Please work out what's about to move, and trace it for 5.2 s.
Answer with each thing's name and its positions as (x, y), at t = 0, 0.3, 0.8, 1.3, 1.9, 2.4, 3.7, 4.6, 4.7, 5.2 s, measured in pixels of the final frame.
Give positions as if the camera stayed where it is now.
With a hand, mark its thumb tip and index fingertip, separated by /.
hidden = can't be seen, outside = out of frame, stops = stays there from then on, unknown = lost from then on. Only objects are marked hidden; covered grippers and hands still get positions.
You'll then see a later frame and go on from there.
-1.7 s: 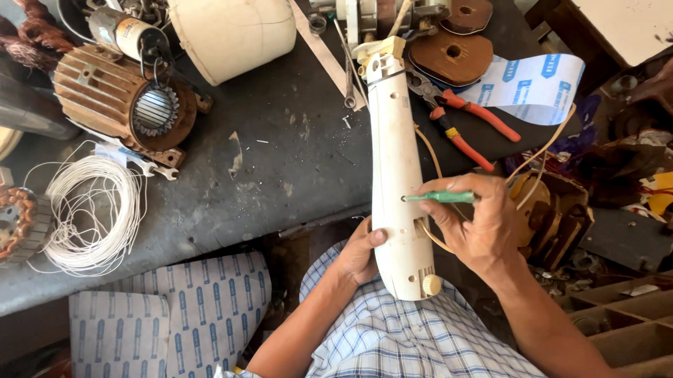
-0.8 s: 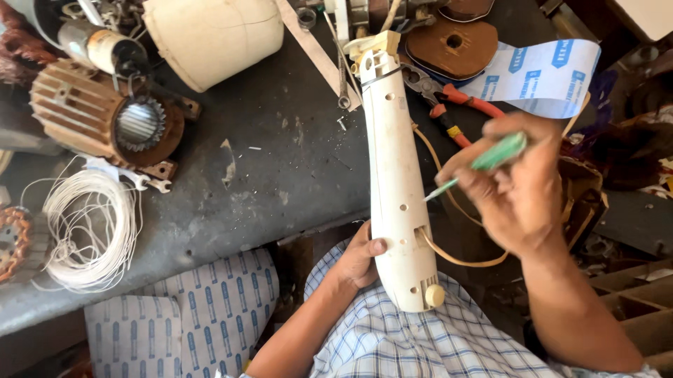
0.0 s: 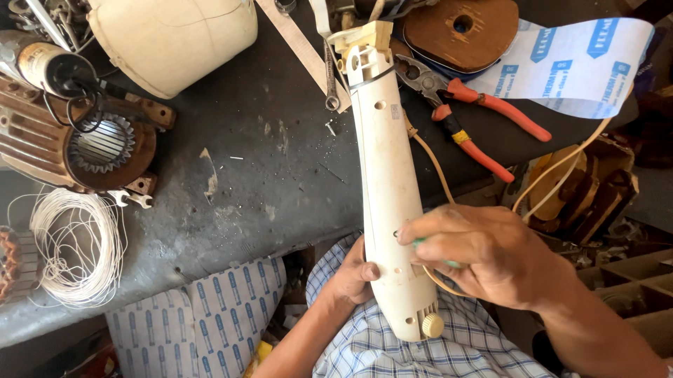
white fan column with motor and cord: (390, 200) (391, 200) (393, 200) (389, 201) (392, 198) (399, 194) (397, 191) (400, 190) (399, 189) (394, 189)
green screwdriver: (442, 258) (446, 241) (482, 175) (509, 208) (452, 242) (466, 258) (451, 236) (462, 230) (467, 224) (457, 226)
left hand: (375, 270)/(408, 230) (376, 270)/(408, 229) (379, 269)/(411, 229) (388, 269)/(418, 229) (383, 268)/(409, 224) (385, 270)/(411, 226) (385, 274)/(416, 227) (397, 274)/(420, 223) stops
right hand: (416, 261)/(434, 242) (422, 253)/(445, 235) (452, 190)/(465, 141) (484, 220)/(513, 187) (431, 255)/(469, 248) (437, 255)/(477, 243) (441, 260)/(436, 225) (470, 257)/(447, 218) (481, 248)/(460, 213) (459, 252)/(452, 219)

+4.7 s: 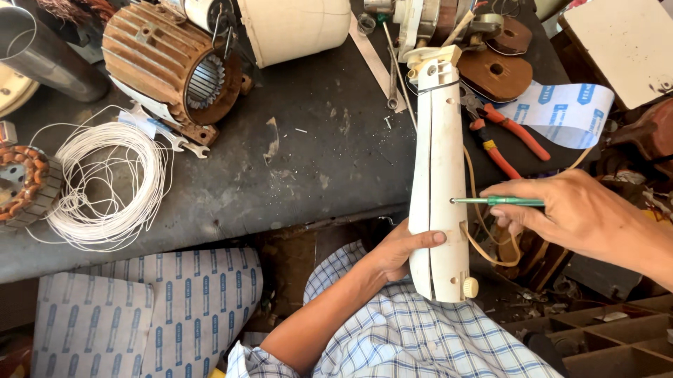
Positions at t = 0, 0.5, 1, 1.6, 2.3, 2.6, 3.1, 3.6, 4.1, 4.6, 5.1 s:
green screwdriver: (498, 201) (492, 200) (481, 204) (465, 205) (461, 205) (475, 204) (463, 204) (480, 208) (459, 206) hidden hidden
right hand: (510, 218)/(491, 194) (497, 217)/(485, 198) (497, 223)/(473, 198) (490, 217)/(460, 194) (488, 223)/(460, 197) (483, 214)/(465, 199) (496, 209)/(471, 191) (477, 224)/(458, 197) (480, 227)/(458, 199) (482, 223)/(464, 201) (473, 217)/(461, 197)

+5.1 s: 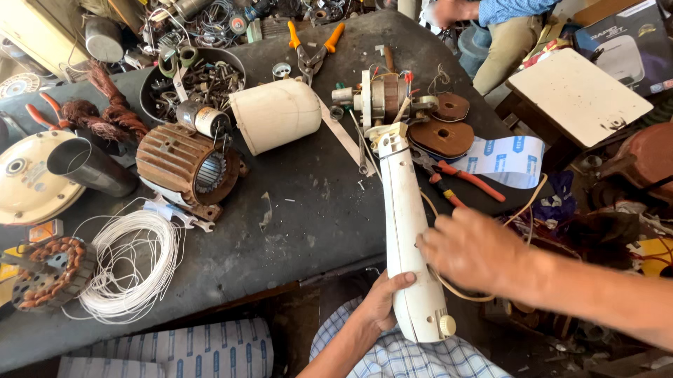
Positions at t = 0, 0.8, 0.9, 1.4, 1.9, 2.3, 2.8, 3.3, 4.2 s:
white fan column with motor and cord: (405, 225) (405, 226) (406, 227) (406, 224) (406, 223) (408, 223) (417, 221) (426, 221) (429, 218)
green screwdriver: hidden (425, 246) (426, 249) (434, 246) (426, 244) (425, 243) (479, 272) (469, 302) (476, 294)
left hand: (411, 278)/(422, 263) (411, 279)/(424, 265) (411, 279)/(422, 265) (409, 279)/(421, 263) (408, 276)/(421, 262) (403, 276)/(423, 262) (421, 277)/(429, 258) (442, 275)/(438, 253) (443, 275)/(442, 248)
right hand: (438, 253)/(426, 236) (449, 255)/(433, 237) (450, 251)/(435, 236) (445, 257)/(434, 244) (447, 255)/(448, 240) (448, 246)/(442, 234) (459, 284)/(462, 240) (442, 318)/(465, 259) (450, 311)/(464, 257)

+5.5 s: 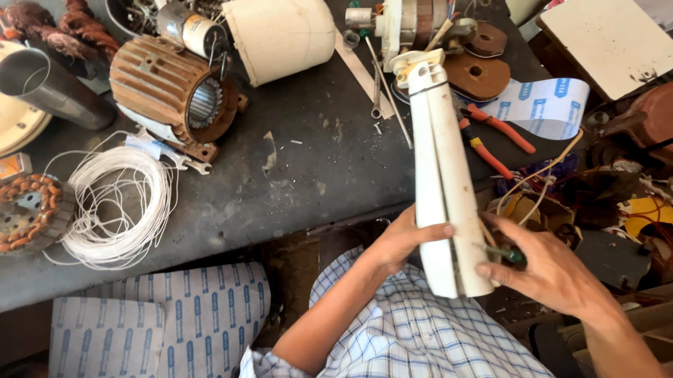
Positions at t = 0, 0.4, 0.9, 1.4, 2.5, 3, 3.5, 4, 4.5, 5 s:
white fan column with motor and cord: (443, 172) (397, 181) (399, 186) (378, 181) (375, 184) (377, 188) (379, 187) (377, 186) (376, 184) (382, 188)
green screwdriver: (505, 253) (497, 224) (424, 139) (388, 140) (412, 208) (404, 205) (400, 207) (438, 209) (429, 211) (415, 220)
left hand: (449, 232)/(448, 204) (373, 240)/(402, 218) (380, 252)/(397, 230) (354, 249)/(408, 239) (351, 242)/(404, 204) (349, 245)/(404, 240) (352, 244)/(404, 238) (353, 243)/(403, 209) (351, 241)/(403, 203) (357, 245)/(405, 210)
right hand: (479, 268)/(484, 219) (473, 235)/(466, 200) (417, 156)/(412, 130) (364, 162)/(393, 121) (433, 225)/(432, 208) (401, 216)/(421, 208) (404, 222)/(416, 204) (426, 221)/(423, 202) (422, 224)/(425, 202) (425, 239)/(422, 219)

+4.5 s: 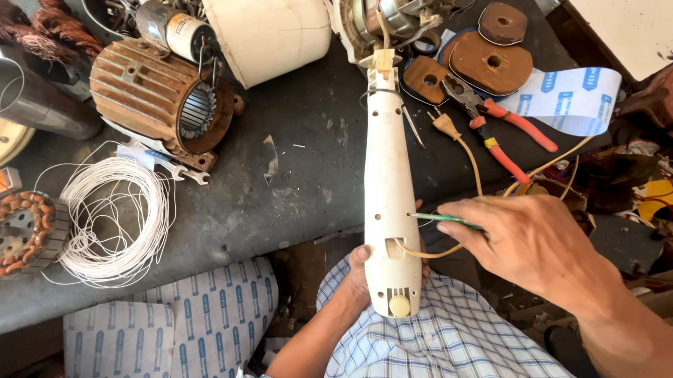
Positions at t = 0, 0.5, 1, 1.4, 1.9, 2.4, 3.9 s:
green screwdriver: (450, 219) (434, 228) (460, 234) (440, 192) (470, 235) (448, 233) (417, 220)
left hand: (365, 250)/(418, 204) (372, 255)/(420, 211) (368, 257)/(418, 209) (366, 252)/(418, 209) (366, 255)/(418, 210) (369, 256)/(418, 211) (359, 245)/(413, 248)
right hand: (442, 234)/(445, 209) (446, 249)/(442, 228) (464, 239)/(456, 223) (468, 172)/(453, 181) (467, 249)/(473, 227) (439, 249)/(447, 227) (417, 238)/(441, 226)

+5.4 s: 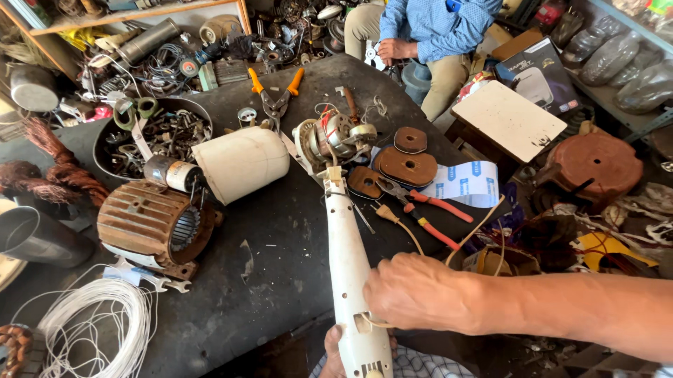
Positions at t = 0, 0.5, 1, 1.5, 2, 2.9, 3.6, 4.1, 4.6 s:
white fan column with motor and cord: (348, 270) (345, 264) (351, 268) (356, 270) (355, 268) (357, 269) (356, 229) (354, 224) (357, 224)
green screwdriver: hidden hidden hidden (388, 281) (386, 281) hidden (394, 223) (392, 218) (395, 216)
left hand: (334, 326)/(382, 319) (333, 324)/(381, 321) (334, 327)/(384, 323) (341, 330)/(389, 323) (343, 328)/(391, 318) (344, 330)/(390, 320) (348, 275)/(393, 265) (345, 273)/(388, 262) (350, 274)/(393, 265)
right hand: (387, 303)/(396, 291) (366, 313)/(352, 297) (384, 298)/(370, 315) (392, 295)/(367, 289) (392, 280)/(369, 279) (399, 286)/(381, 286) (375, 228)/(380, 196) (378, 227)/(379, 192) (387, 228)/(383, 194)

